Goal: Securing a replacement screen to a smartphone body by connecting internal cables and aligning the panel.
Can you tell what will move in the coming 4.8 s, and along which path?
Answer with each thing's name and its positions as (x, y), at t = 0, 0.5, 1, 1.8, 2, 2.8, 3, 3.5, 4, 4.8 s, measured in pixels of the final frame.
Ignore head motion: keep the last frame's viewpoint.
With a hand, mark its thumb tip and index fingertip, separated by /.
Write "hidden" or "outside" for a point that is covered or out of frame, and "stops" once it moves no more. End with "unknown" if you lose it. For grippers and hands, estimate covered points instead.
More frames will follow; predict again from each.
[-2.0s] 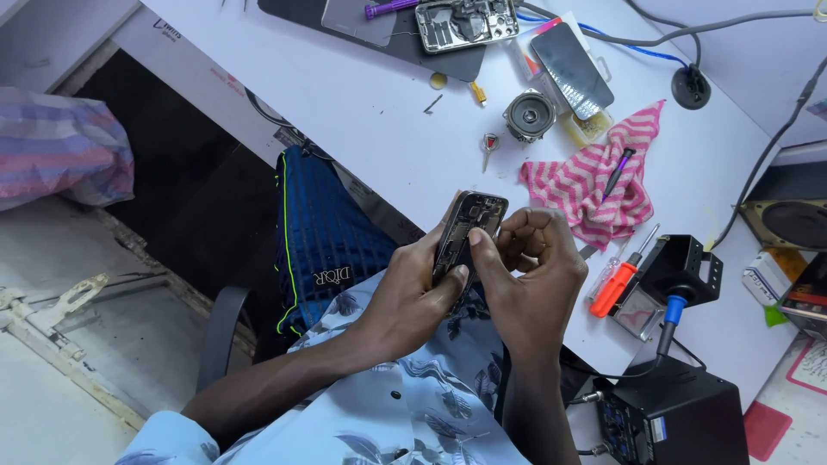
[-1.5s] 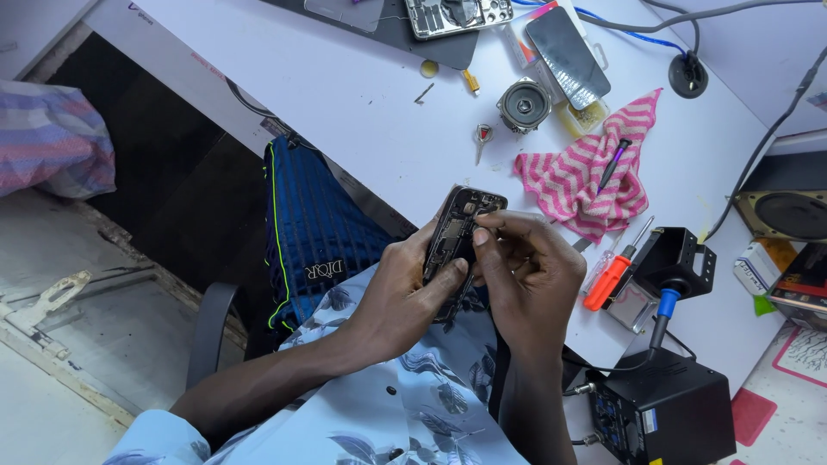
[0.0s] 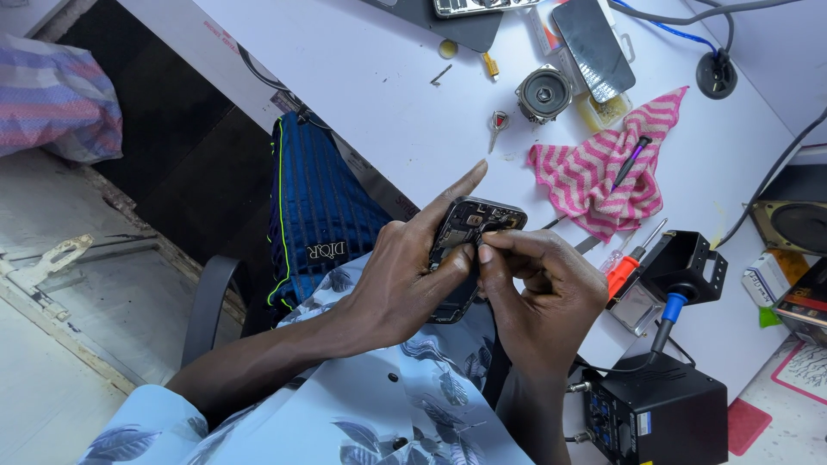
left hand: (468, 246)/(486, 161) (471, 241)/(490, 162) (470, 229)/(488, 145) (454, 245)/(469, 141) (455, 251)/(472, 145) (455, 264)/(467, 150) (463, 252)/(463, 148) (463, 247)/(462, 149) (461, 248)/(458, 151) (467, 256)/(451, 160)
right hand: (488, 240)/(490, 239) (488, 248)/(491, 246) (489, 240)/(495, 227) (482, 235)/(530, 185) (480, 234)/(531, 185) (478, 236)/(529, 179) (480, 238)/(529, 178) (479, 239)/(526, 177) (480, 238)/(525, 181) (480, 247)/(526, 187)

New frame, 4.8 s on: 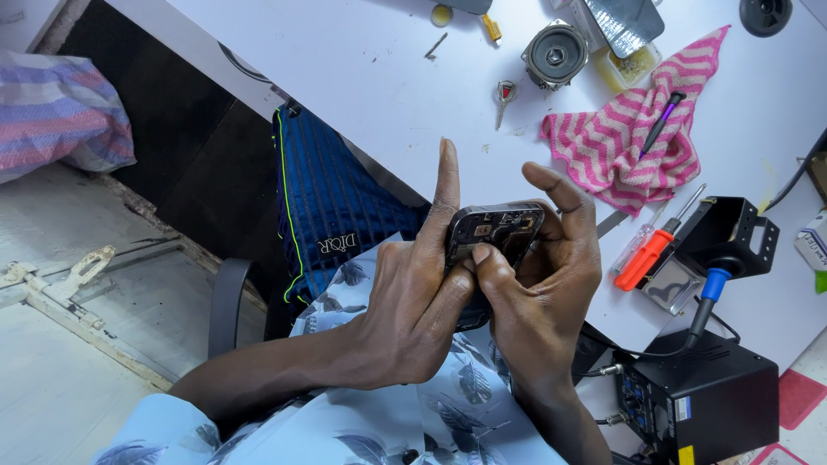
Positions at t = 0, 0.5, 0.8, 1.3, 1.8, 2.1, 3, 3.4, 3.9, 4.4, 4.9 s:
left hand: (467, 256)/(441, 148) (471, 257)/(445, 148) (469, 254)/(443, 154) (464, 258)/(444, 151) (466, 259)/(447, 154) (461, 241)/(440, 134) (467, 247)/(439, 137) (467, 252)/(444, 142) (460, 233)/(449, 127) stops
right hand: (481, 244)/(531, 170) (486, 245)/(507, 178) (480, 245)/(500, 186) (481, 247)/(494, 190) (483, 250)/(495, 201) (476, 249)/(490, 178) (470, 247)/(496, 177) (471, 247)/(493, 179) (470, 233)/(492, 173) (472, 228)/(484, 176) (479, 225)/(483, 184)

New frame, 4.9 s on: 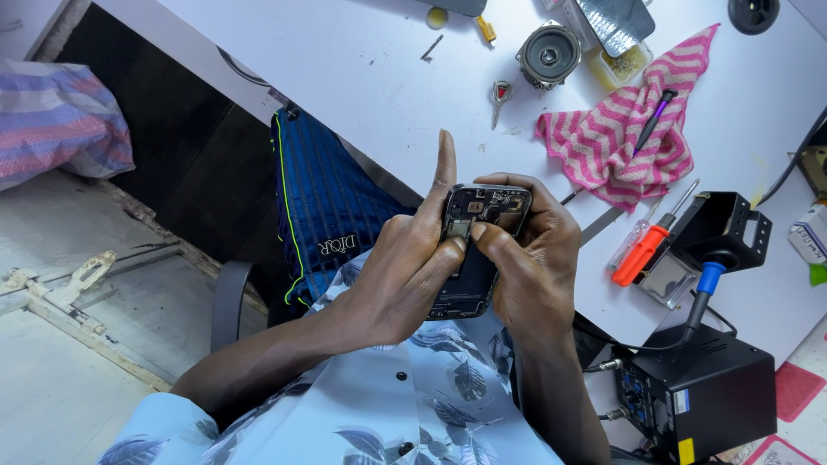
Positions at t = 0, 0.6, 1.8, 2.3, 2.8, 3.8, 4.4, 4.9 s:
opened smartphone body: (474, 251) (476, 254) (390, 202) (395, 198) (456, 191) (454, 217) (402, 222) (377, 219)
thin black cable: (570, 198) (570, 198) (570, 198) (570, 198) (570, 198) (570, 198) (570, 198) (515, 270)
left hand: (461, 232)/(447, 133) (462, 239)/(450, 135) (367, 187)/(343, 125) (364, 217)/(347, 108) (313, 239)/(325, 217) (369, 183)/(443, 211) (371, 181)/(460, 207) (351, 175)/(437, 203)
right hand: (477, 224)/(480, 183) (481, 226)/(483, 190) (460, 263)/(452, 224) (434, 264)/(411, 252) (480, 250)/(454, 236) (489, 270)/(469, 270) (541, 268)/(557, 248) (512, 266)/(507, 271)

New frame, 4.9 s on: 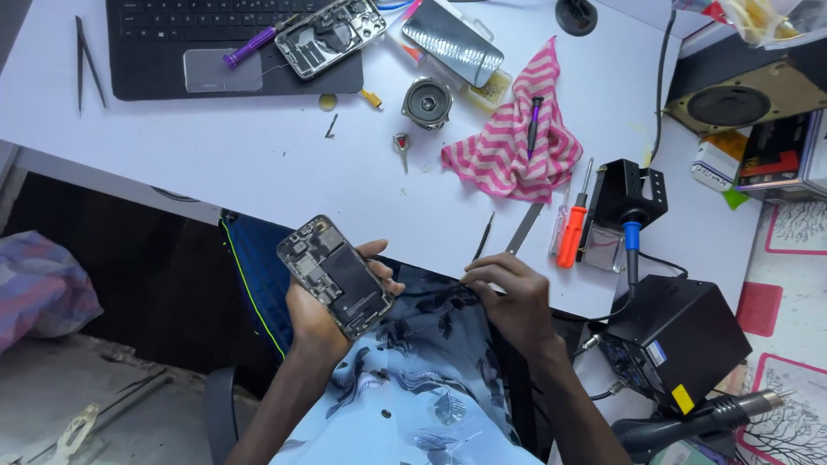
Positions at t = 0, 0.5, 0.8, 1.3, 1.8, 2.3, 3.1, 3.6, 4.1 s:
opened smartphone body: (335, 276) (299, 284) (290, 298) (318, 293) (350, 265) (352, 260) (369, 272) (372, 271) (363, 261)
pink striped cloth: (519, 142) (515, 138) (538, 119) (550, 95) stops
thin black cable: (463, 279) (425, 310) (425, 310) (425, 310) (425, 310) (425, 310) hidden hidden hidden
left hand: (299, 246)/(385, 244) (254, 261)/(343, 244) (250, 273)/(337, 256) (291, 265)/(367, 261) (325, 230)/(403, 243) (317, 231)/(401, 232) (315, 269)/(380, 224) (311, 264)/(396, 230) (305, 247)/(412, 231)
right hand: (468, 277)/(464, 282) (507, 180)/(521, 137) (559, 123)/(556, 115) (564, 179)/(555, 168) (467, 352)/(463, 347) (444, 307)/(435, 297) (380, 298)/(397, 240) (381, 294)/(396, 246) (377, 286)/(391, 236)

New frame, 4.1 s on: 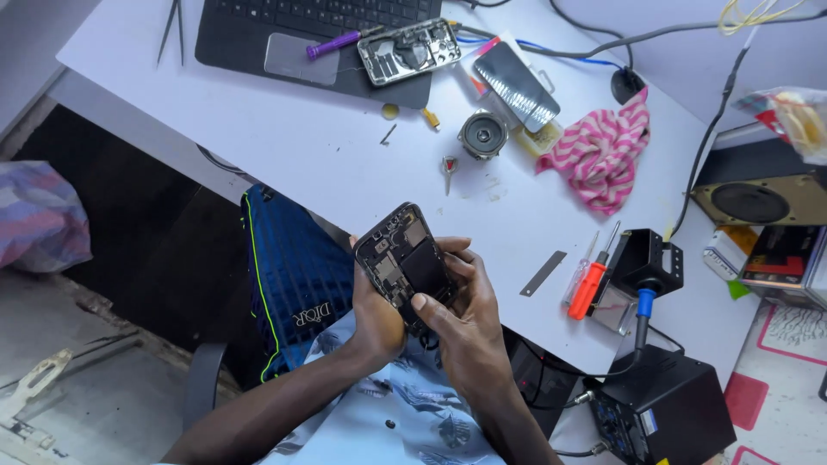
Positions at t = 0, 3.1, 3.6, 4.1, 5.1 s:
opened smartphone body: (407, 269) (479, 216) (487, 218) (502, 240) (456, 209)
right hand: (416, 296)/(433, 251) (471, 249)/(496, 218) (476, 256)/(503, 222) (491, 276)/(520, 238) (450, 253)/(481, 198)

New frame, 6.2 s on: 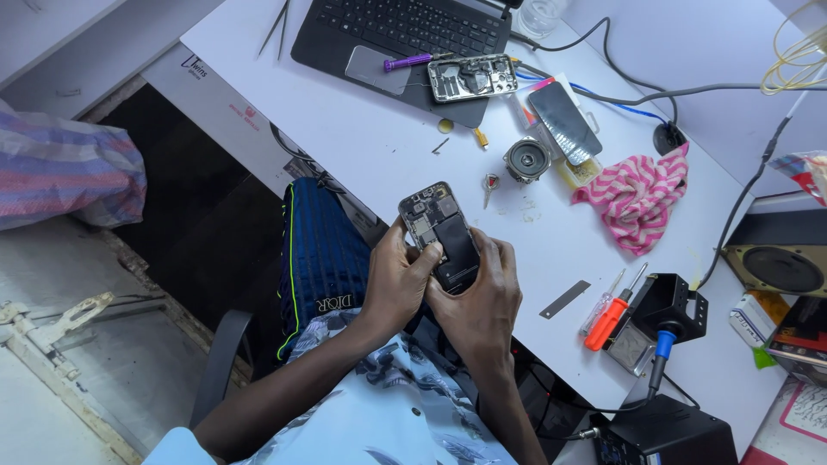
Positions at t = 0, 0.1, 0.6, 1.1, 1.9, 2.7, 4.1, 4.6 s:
opened smartphone body: (441, 236) (435, 239) (414, 234) (421, 266) (464, 259) (455, 272) (398, 280) (415, 297)
replacement phone screen: (565, 123) (565, 123) (565, 123) (561, 118) (574, 269) (566, 289) (573, 261) (586, 251)
left hand: (440, 239)/(410, 202) (436, 240)/(406, 203) (412, 235)/(377, 189) (415, 262)/(379, 203) (469, 238)/(469, 191) (444, 282)/(453, 237) (406, 277)/(411, 268) (424, 258)/(431, 262)
right hand: (432, 271)/(470, 224) (428, 272)/(466, 224) (490, 225)/(513, 188) (549, 135)/(573, 112) (610, 269)/(583, 238) (603, 321)/(597, 270) (560, 277)/(576, 256) (569, 272)/(596, 245)

